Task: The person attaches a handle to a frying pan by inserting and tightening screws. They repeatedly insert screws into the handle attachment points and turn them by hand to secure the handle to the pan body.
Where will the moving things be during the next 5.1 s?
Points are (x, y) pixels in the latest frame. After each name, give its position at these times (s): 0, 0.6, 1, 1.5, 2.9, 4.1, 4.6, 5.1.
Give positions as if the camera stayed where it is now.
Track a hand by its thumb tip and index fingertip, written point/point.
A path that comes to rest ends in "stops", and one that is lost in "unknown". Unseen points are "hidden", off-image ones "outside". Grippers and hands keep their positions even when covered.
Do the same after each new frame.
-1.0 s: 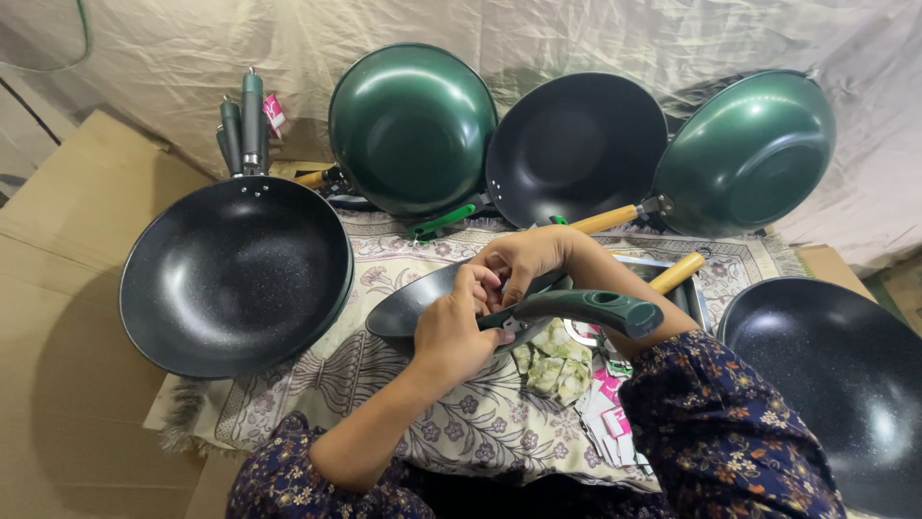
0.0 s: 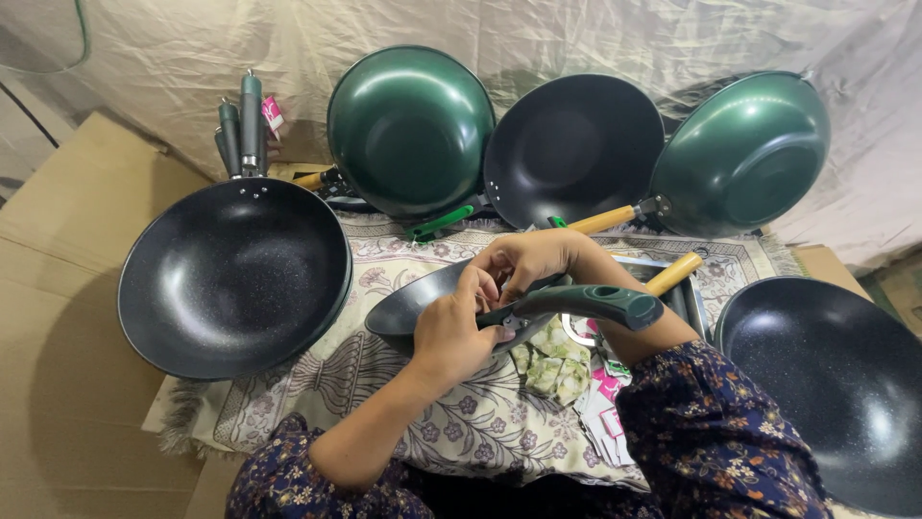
right hand: (500, 314)/(467, 300) (503, 314)/(474, 298) (502, 312)/(477, 302) (501, 305)/(482, 297) (500, 315)/(474, 299) (516, 294)/(488, 285) (519, 304)/(491, 293) (497, 297)/(487, 296)

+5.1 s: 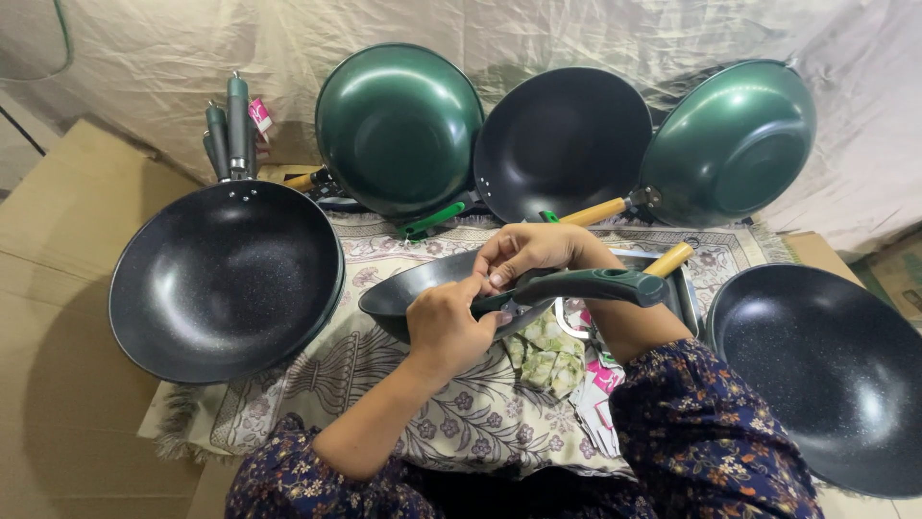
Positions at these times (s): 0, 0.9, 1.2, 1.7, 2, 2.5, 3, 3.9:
green frying pan with dark green handle: (436, 290) (452, 285) (461, 277) stops
left hand: (501, 318)/(489, 297) (500, 311)/(494, 297) (498, 302)/(489, 289) stops
right hand: (489, 287)/(479, 287) (529, 274)/(505, 259) (606, 265)/(597, 237) (648, 357)/(646, 348) (652, 379)/(652, 376) (657, 380)/(651, 380) (650, 376)/(655, 373) (549, 325)/(552, 322)

